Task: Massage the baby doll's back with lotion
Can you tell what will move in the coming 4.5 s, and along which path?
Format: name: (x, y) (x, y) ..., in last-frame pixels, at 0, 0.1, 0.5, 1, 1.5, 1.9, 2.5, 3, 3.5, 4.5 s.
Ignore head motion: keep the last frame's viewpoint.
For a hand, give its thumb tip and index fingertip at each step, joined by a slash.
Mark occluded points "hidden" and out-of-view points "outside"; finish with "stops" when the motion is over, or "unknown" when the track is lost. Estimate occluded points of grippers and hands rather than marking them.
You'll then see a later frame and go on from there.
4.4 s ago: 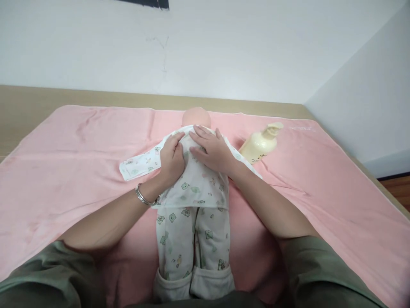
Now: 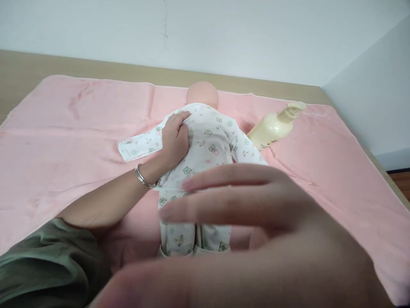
left hand: (182, 126)/(190, 115) (182, 126)/(189, 115) (182, 126)/(192, 116) (183, 125)/(192, 116) (183, 125)/(192, 116) (184, 126)/(192, 116) (197, 128)/(200, 114) (202, 133)/(204, 122) (202, 138)/(203, 125) (194, 122)/(193, 118)

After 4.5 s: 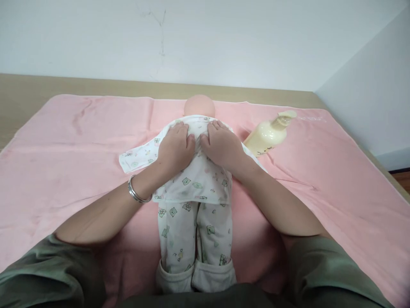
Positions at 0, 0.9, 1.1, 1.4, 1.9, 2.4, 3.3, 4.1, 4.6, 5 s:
left hand: (190, 133)/(190, 128) (192, 133)/(195, 134) (198, 137)/(201, 132) (192, 132)/(194, 137) (194, 134)/(194, 136) (199, 141)/(199, 130) (192, 133)/(194, 133) (194, 133)/(192, 123) (194, 134)/(196, 131) (192, 133)/(192, 124)
right hand: (204, 135)/(205, 133) (205, 133)/(207, 133) (205, 132)/(207, 133) (201, 141)/(202, 141) (202, 136)/(207, 138) (207, 131)/(210, 140) (198, 144)/(200, 126) (202, 135)/(207, 121) (202, 134)/(205, 123) (199, 142)/(202, 127)

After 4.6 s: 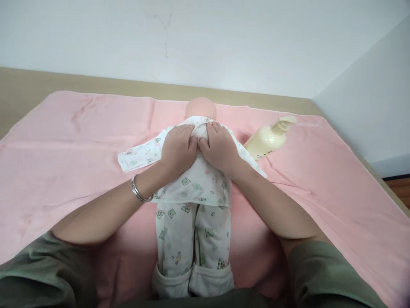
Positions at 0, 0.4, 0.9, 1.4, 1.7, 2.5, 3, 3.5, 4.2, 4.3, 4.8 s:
left hand: (195, 135)/(197, 132) (193, 134)/(192, 125) (192, 135)/(192, 125) (193, 137)/(192, 126) (192, 137)/(191, 125) (192, 136)/(191, 125) (190, 137)/(191, 127) (190, 138)/(192, 127) stops
right hand: (203, 135)/(206, 124) (200, 143)/(203, 128) (200, 140)/(207, 127) (202, 133)/(210, 123) (199, 143)/(204, 127) (201, 135)/(206, 122) (201, 140)/(202, 130) (203, 139)/(198, 125) (204, 138)/(197, 124) (201, 139)/(195, 129) (198, 141)/(195, 125)

